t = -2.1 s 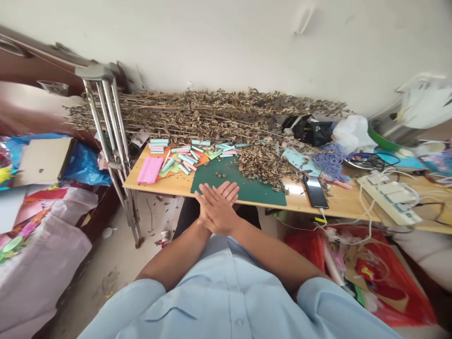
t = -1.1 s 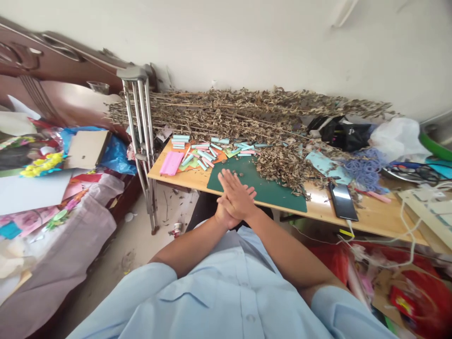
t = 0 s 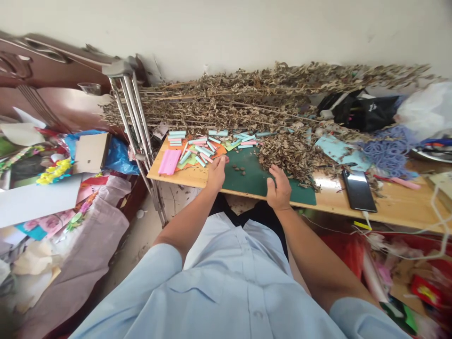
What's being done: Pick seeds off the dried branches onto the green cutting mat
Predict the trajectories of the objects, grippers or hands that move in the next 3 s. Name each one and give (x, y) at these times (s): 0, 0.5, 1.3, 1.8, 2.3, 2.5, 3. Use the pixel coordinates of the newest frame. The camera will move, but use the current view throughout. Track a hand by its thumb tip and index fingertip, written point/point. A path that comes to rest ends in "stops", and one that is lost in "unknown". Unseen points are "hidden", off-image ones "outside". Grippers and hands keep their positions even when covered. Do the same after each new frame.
left hand: (223, 158)/(227, 157) (223, 158)/(223, 156) (226, 167)/(232, 163) (235, 175)/(232, 172) (238, 180)/(236, 176) (237, 180)/(236, 177) (233, 178)/(233, 175)
right hand: (269, 180)/(268, 169) (266, 180)/(264, 173) (265, 180)/(262, 174) (248, 182)/(246, 174) (239, 179)/(237, 177) stops

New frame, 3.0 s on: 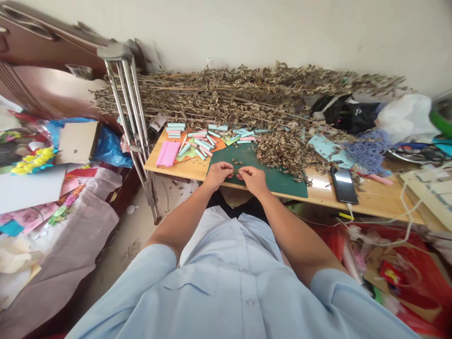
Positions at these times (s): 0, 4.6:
left hand: (232, 171)/(232, 169) (232, 175)/(248, 172)
right hand: (239, 171)/(238, 171) (225, 184)/(226, 160)

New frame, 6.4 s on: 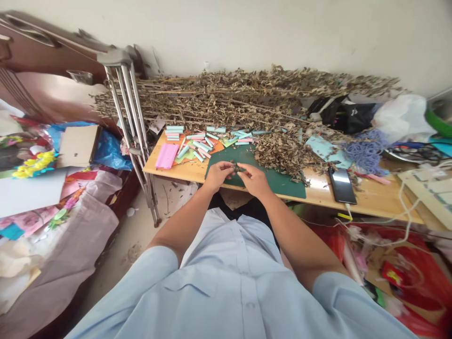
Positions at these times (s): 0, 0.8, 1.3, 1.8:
left hand: (235, 169)/(232, 166) (238, 173)/(235, 173) (236, 175)/(234, 173) (223, 171)/(227, 173)
right hand: (240, 173)/(237, 165) (238, 175)/(236, 175) (238, 176)/(237, 175) (242, 173)/(242, 173)

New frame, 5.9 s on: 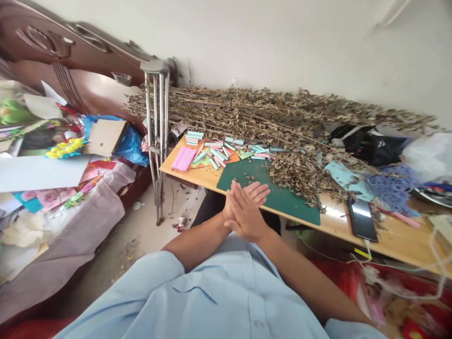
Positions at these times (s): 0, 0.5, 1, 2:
right hand: (226, 216)/(229, 187) (226, 213)/(229, 184) (229, 207)/(233, 180) (283, 190)/(283, 180)

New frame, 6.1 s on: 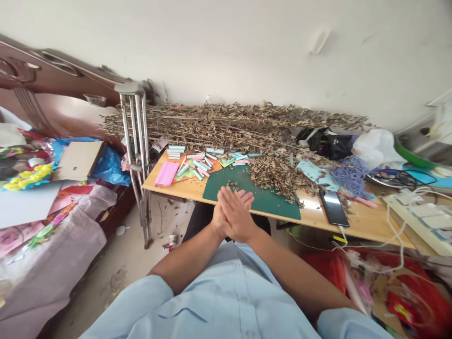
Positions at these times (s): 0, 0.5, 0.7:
right hand: (218, 216)/(220, 189) (212, 224)/(212, 195) (218, 212)/(220, 187)

